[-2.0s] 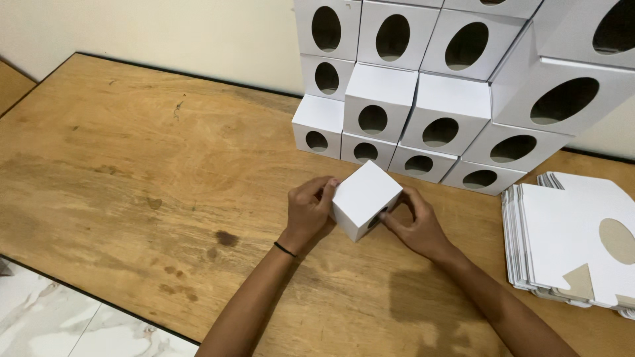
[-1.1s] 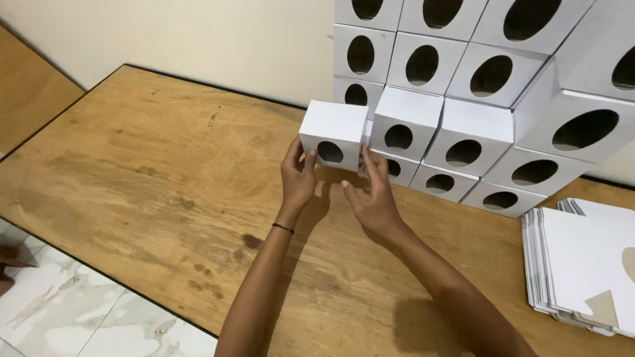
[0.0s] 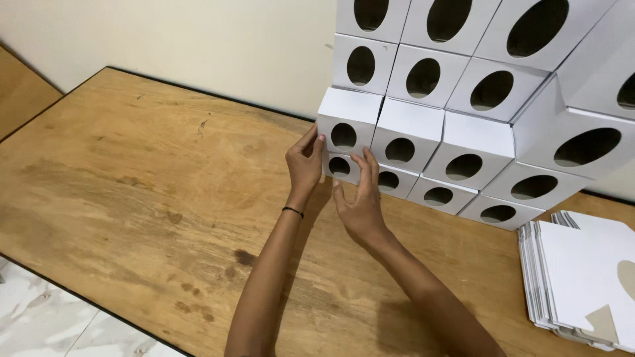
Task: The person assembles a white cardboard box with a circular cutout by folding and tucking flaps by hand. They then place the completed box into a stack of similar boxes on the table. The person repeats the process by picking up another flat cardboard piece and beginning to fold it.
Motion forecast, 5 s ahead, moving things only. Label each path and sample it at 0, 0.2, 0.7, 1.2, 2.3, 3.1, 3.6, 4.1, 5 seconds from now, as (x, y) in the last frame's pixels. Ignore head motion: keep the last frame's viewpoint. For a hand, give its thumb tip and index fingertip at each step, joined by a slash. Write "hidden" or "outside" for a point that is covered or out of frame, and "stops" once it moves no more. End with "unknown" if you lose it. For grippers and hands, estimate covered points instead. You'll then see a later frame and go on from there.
flat white cardboard box blank: (592, 276) (592, 276) (592, 276) (592, 276) (592, 276) (405, 204) (409, 197) (450, 189) (392, 226)
left hand: (323, 136)/(318, 120) (329, 140)/(321, 118) (330, 145)/(321, 122) (325, 144)/(317, 121) (380, 163)/(390, 170) (395, 201)/(382, 181) (394, 201)/(381, 174) (426, 204)/(401, 168) (358, 224)/(379, 217)
right hand: (336, 188)/(350, 154) (336, 191)/(351, 153) (333, 192)/(349, 151) (342, 185)/(356, 151) (400, 176)/(397, 173) (420, 201)/(442, 186) (435, 187)/(442, 184) (513, 193)/(500, 192) (433, 233)/(433, 212)

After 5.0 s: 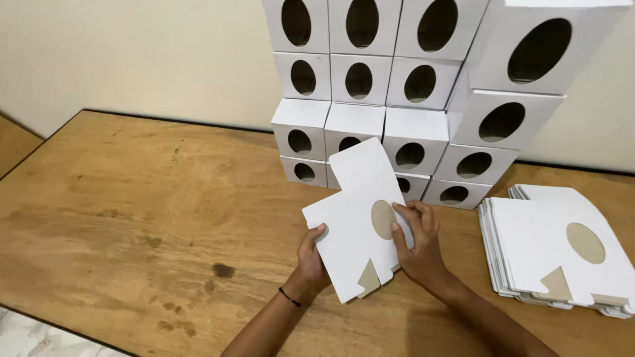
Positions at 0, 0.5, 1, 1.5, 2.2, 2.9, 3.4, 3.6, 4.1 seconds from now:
flat white cardboard box blank: (359, 223) (364, 238) (386, 251) (392, 242) (392, 239) (389, 238) (378, 237) (373, 237) (371, 239)
left hand: (325, 226)/(347, 216) (359, 265)/(358, 232) (359, 286)/(334, 202) (374, 256)/(355, 213) (378, 287)/(360, 215) (373, 278)/(356, 210) (352, 242)/(337, 204) (355, 236)/(345, 207) (341, 222)/(339, 233)
right hand: (395, 225)/(394, 205) (359, 280)/(374, 223) (405, 309)/(381, 235) (439, 253)/(380, 256) (428, 238)/(380, 247) (421, 235)/(375, 247) (403, 244)/(373, 228) (392, 243)/(379, 229) (376, 250)/(389, 234)

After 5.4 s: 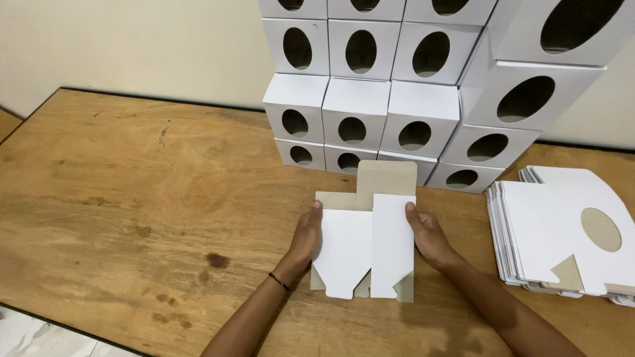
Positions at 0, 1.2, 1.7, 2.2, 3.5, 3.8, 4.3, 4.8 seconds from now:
flat white cardboard box blank: (365, 236) (368, 229) (366, 226) (363, 225) (366, 274) stops
left hand: (312, 209)/(333, 224) (323, 207)/(337, 235) (320, 215)/(337, 241) (310, 211)/(329, 238) (373, 218)/(368, 228) (371, 222)/(365, 230) (373, 216)/(358, 230) (373, 221)/(365, 233)
right hand: (410, 203)/(396, 229) (414, 202)/(400, 228) (411, 203)/(400, 229) (408, 207)/(398, 231) (376, 225)/(375, 231) (378, 226)/(379, 233) (381, 223)/(386, 234) (383, 222)/(389, 235)

